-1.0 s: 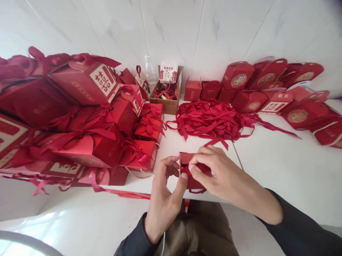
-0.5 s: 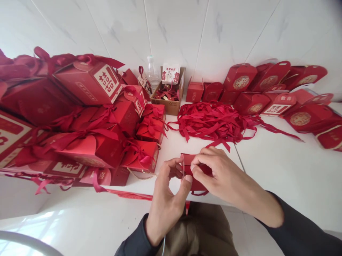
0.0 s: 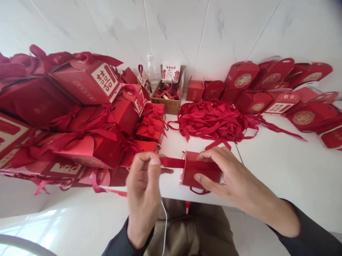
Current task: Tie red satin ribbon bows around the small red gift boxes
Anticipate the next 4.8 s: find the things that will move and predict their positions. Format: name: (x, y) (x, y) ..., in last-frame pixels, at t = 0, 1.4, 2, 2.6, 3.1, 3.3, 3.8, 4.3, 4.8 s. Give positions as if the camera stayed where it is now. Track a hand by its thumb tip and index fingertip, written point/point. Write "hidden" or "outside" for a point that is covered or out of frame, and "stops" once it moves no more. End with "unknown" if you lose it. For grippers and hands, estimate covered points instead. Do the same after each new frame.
small red gift box: (200, 171) (204, 172) (208, 175) (213, 176) (214, 175) (216, 177) (215, 177) (219, 177) (220, 176)
red satin ribbon: (187, 164) (212, 171) (215, 175) (213, 173) (213, 171) (216, 172) (214, 171) (219, 172) (224, 170)
left hand: (155, 157)/(159, 163) (190, 174)/(201, 164) (202, 169)/(205, 169) (185, 167)/(189, 167) unknown
right hand: (198, 172)/(198, 162) (232, 171)/(225, 162) (232, 171)/(223, 163) (226, 172)/(222, 167) (233, 167)/(229, 156) (245, 160)/(240, 152) (251, 157)/(242, 149) (260, 160)/(255, 152) (278, 151)/(266, 142)

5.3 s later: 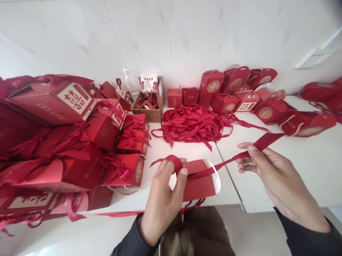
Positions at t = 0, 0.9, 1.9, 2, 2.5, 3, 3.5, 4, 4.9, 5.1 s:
small red gift box: (198, 179) (202, 180) (207, 182) (207, 182) (205, 182) (204, 182) (205, 182) (203, 179) (202, 179) (205, 182)
red satin ribbon: (206, 172) (215, 175) (198, 163) (198, 165) (197, 164) (210, 171) (198, 168) (203, 170) (201, 176) (204, 178)
left hand: (182, 168)/(185, 173) (195, 165)/(196, 180) (211, 163)/(203, 176) (211, 162)/(202, 177) (199, 156)/(202, 180) (203, 160)/(207, 167) (192, 164)/(199, 163) (191, 176)/(196, 175) (166, 156)/(172, 147) (188, 138)/(191, 130)
right hand: (246, 144)/(237, 146) (226, 163)/(226, 177) (207, 162)/(191, 149) (205, 161)/(192, 150) (205, 160)/(197, 149) (214, 170)/(209, 168) (202, 164)/(199, 169) (219, 159)/(221, 168) (232, 160)/(225, 160) (226, 154)/(215, 145)

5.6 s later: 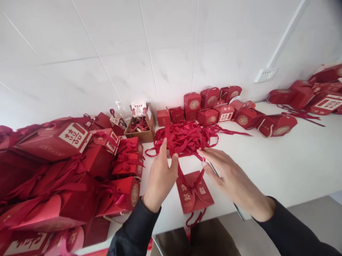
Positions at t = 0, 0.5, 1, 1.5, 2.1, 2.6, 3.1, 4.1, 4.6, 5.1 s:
left hand: (177, 154)/(169, 139) (194, 204)/(186, 172) (193, 203)/(186, 175) (194, 202)/(186, 176) (187, 202)/(179, 177) (177, 197)/(175, 195) (158, 187)/(154, 185) (177, 149)/(176, 147) (191, 202)/(190, 175) (191, 199)/(192, 185)
right hand: (207, 164)/(198, 151) (197, 187)/(197, 192) (201, 186)/(202, 193) (199, 185)/(201, 191) (208, 183)/(207, 182) (213, 180)/(217, 187) (217, 177)/(218, 181) (204, 159)/(199, 145) (196, 183)/(194, 186) (196, 184)/(197, 190)

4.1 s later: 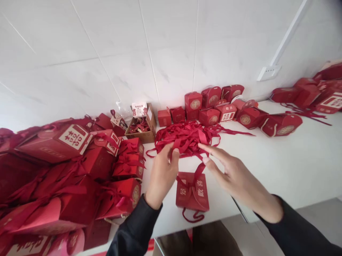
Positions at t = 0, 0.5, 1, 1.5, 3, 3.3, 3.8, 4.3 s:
red satin ribbon: (191, 186) (192, 188) (193, 191) (194, 189) (199, 188) (196, 190) stops
left hand: (178, 150)/(177, 148) (193, 204)/(191, 177) (193, 202)/(194, 186) (193, 202)/(193, 186) (194, 204)/(197, 186) (194, 203)/(197, 188) (184, 192)/(187, 193) (167, 190)/(171, 206)
right hand: (206, 161)/(200, 146) (198, 185)/(196, 188) (198, 186)/(199, 192) (201, 188)/(202, 190) (205, 186)/(205, 186) (211, 186)/(213, 191) (214, 187)/(217, 194) (214, 179)/(209, 174)

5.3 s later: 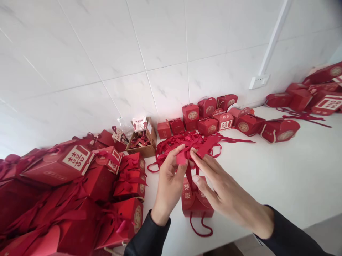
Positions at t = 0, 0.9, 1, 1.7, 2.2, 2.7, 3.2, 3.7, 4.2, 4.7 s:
small red gift box: (197, 197) (199, 200) (199, 201) (200, 202) (202, 203) (203, 203) (201, 207) (198, 211) (198, 212) (201, 208)
red satin ribbon: (191, 171) (197, 197) (195, 196) (200, 197) (202, 200) (201, 201) (199, 206) (190, 189) (192, 189) (199, 206)
left hand: (186, 159)/(185, 147) (206, 218)/(191, 183) (208, 222)/(195, 187) (208, 222)/(198, 191) (205, 218)/(203, 194) (188, 199)/(195, 194) (181, 196)/(181, 182) (178, 158)/(184, 152) (171, 153)/(181, 154) (173, 215)/(184, 217)
right hand: (195, 178)/(189, 153) (207, 196)/(205, 198) (206, 197)/(205, 201) (209, 197)/(210, 198) (214, 197)/(216, 202) (214, 197)/(217, 204) (213, 193)/(208, 186) (190, 178)/(183, 153) (190, 176)/(184, 151) (214, 187)/(221, 199)

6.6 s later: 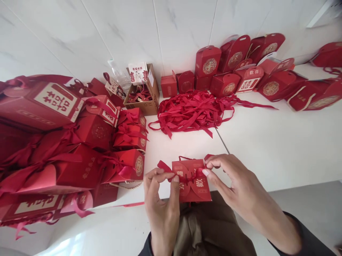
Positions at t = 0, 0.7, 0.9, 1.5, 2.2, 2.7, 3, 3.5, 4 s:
small red gift box: (191, 181) (190, 182) (189, 181) (188, 182) (194, 188) (194, 187) (193, 185) (193, 183) (194, 182)
red satin ribbon: (190, 176) (185, 169) (185, 171) (188, 175) (186, 175) (186, 172) (188, 170) stops
left hand: (173, 177)/(174, 177) (184, 175)/(180, 159) (183, 173)/(188, 166) (183, 169)/(189, 172) (195, 173)/(194, 190) (197, 170)/(195, 187) (190, 162)/(197, 181) (193, 164)/(197, 179) (186, 160)/(192, 180)
right hand: (207, 170)/(208, 172) (191, 173)/(186, 175) (192, 171)/(188, 172) (200, 174)/(192, 171) (193, 174)/(186, 179) (196, 167)/(192, 171) (198, 166)/(197, 173) (199, 169)/(195, 173) (198, 164)/(196, 163)

